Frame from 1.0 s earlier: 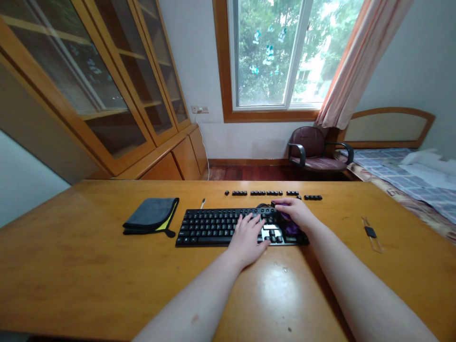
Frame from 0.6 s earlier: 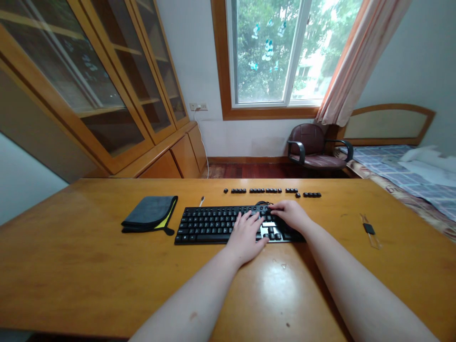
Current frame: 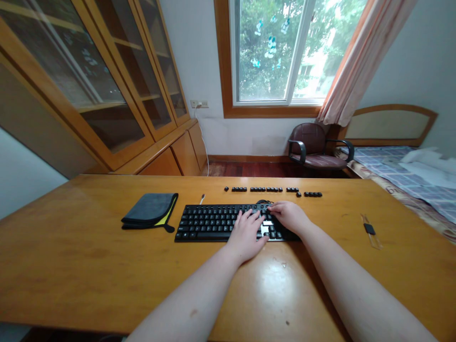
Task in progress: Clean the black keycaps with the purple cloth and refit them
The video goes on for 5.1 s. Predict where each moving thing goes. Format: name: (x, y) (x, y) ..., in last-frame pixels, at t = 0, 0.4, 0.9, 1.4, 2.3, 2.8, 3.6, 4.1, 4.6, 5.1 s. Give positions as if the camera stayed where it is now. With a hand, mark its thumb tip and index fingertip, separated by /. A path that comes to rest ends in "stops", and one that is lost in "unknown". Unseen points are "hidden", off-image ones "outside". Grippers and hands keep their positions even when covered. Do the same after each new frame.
purple cloth: hidden hidden hidden hidden hidden (300, 199) (275, 229) (272, 234) (260, 233) (262, 234)
black keycap: (299, 195) (299, 195) (299, 195) (299, 195) (297, 197) (288, 194) (263, 221) stops
right hand: (272, 211)/(267, 211) (272, 211)/(267, 213) (274, 213)/(267, 212) (274, 212)/(269, 213) (298, 199)/(296, 196) (289, 199)/(289, 196) (278, 219)/(269, 210) (273, 217)/(267, 213) (265, 226)/(264, 218) (269, 223)/(266, 221)

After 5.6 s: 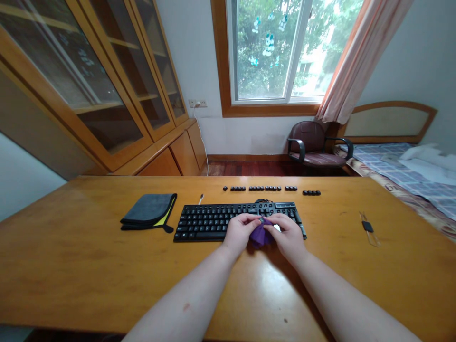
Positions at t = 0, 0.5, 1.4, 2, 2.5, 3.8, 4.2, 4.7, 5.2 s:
left hand: (261, 221)/(261, 218) (259, 219)/(260, 211) (259, 219)/(260, 216) (259, 218)/(260, 217) (259, 220)/(261, 218) (261, 227)/(259, 222) (261, 230)/(262, 227) (258, 230)/(259, 228) (263, 228)/(259, 221)

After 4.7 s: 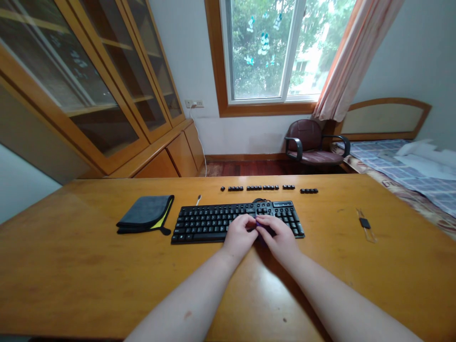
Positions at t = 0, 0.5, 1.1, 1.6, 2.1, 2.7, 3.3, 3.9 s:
purple cloth: (259, 226) (265, 231) (273, 228) (275, 227) (274, 233) (283, 226) hidden hidden
black keycap: (255, 225) (260, 222) (258, 220) (262, 220) (260, 221) (273, 206) stops
left hand: (256, 230)/(257, 228) (261, 228)/(257, 221) (260, 225)/(253, 217) (261, 226)/(258, 219) (256, 223)/(259, 222) (259, 230)/(260, 216) stops
right hand: (261, 228)/(255, 222) (268, 217)/(266, 213) (265, 225)/(263, 218) (264, 223)/(262, 218) (263, 222)/(261, 217) (276, 208)/(273, 204) (275, 210)/(267, 206) (275, 214)/(267, 209)

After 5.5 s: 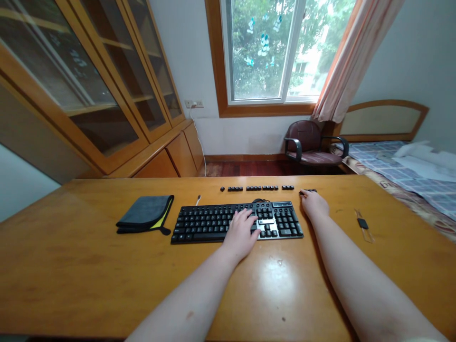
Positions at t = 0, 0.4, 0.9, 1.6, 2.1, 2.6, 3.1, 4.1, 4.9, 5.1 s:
purple cloth: hidden hidden hidden (271, 227) (272, 229) (267, 234) (266, 238) (268, 239) (263, 235) (263, 235)
black keycap: (301, 193) (282, 200) (266, 227) (258, 219) stops
right hand: (302, 195)/(301, 193) (281, 204)/(283, 201) (264, 231)/(260, 226) (275, 219)/(276, 210) (276, 216)/(273, 210) (268, 224)/(262, 214) (265, 229)/(262, 219) (267, 225)/(264, 223) (267, 223)/(264, 218) (267, 223)/(264, 218)

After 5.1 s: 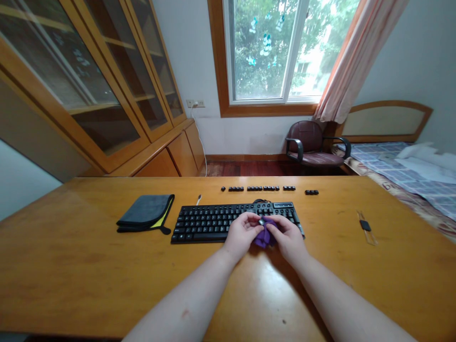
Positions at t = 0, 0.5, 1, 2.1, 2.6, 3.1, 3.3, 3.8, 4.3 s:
purple cloth: (264, 236) (264, 237) (265, 236) (265, 233) (268, 230) (269, 237) (272, 239) (267, 236) (273, 228)
black keycap: (261, 222) (264, 224) (262, 224) (262, 222) (261, 222) (256, 231) (257, 231) (256, 230) (265, 230)
left hand: (264, 228)/(261, 218) (262, 226)/(262, 223) (263, 225)/(261, 224) (262, 228)/(259, 221) (261, 227)/(258, 220) (259, 234)/(264, 231) (260, 235)/(264, 231) (260, 233)/(263, 229) (267, 234)/(265, 227)
right hand: (268, 224)/(265, 218) (266, 228)/(263, 219) (268, 224)/(265, 222) (270, 222)/(266, 217) (274, 219)/(270, 213) (261, 230)/(261, 226) (264, 226)/(262, 228) (263, 229)/(258, 222) (272, 219)/(268, 216)

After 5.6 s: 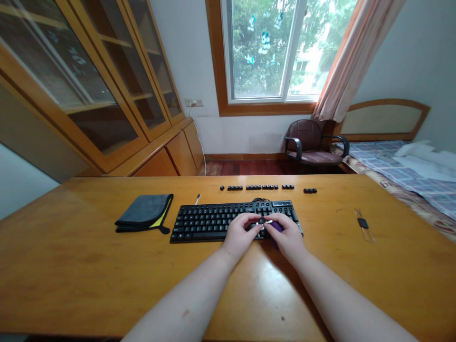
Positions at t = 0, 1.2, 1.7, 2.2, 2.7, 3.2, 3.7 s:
purple cloth: (276, 231) (275, 235) (277, 230) (286, 193) hidden hidden hidden
black keycap: (261, 221) (261, 222) (261, 223) (274, 196) (275, 205) stops
right hand: (267, 224)/(265, 220) (266, 223)/(265, 220) (265, 226)/(262, 221) (275, 200)/(274, 198) (278, 205)/(276, 204) stops

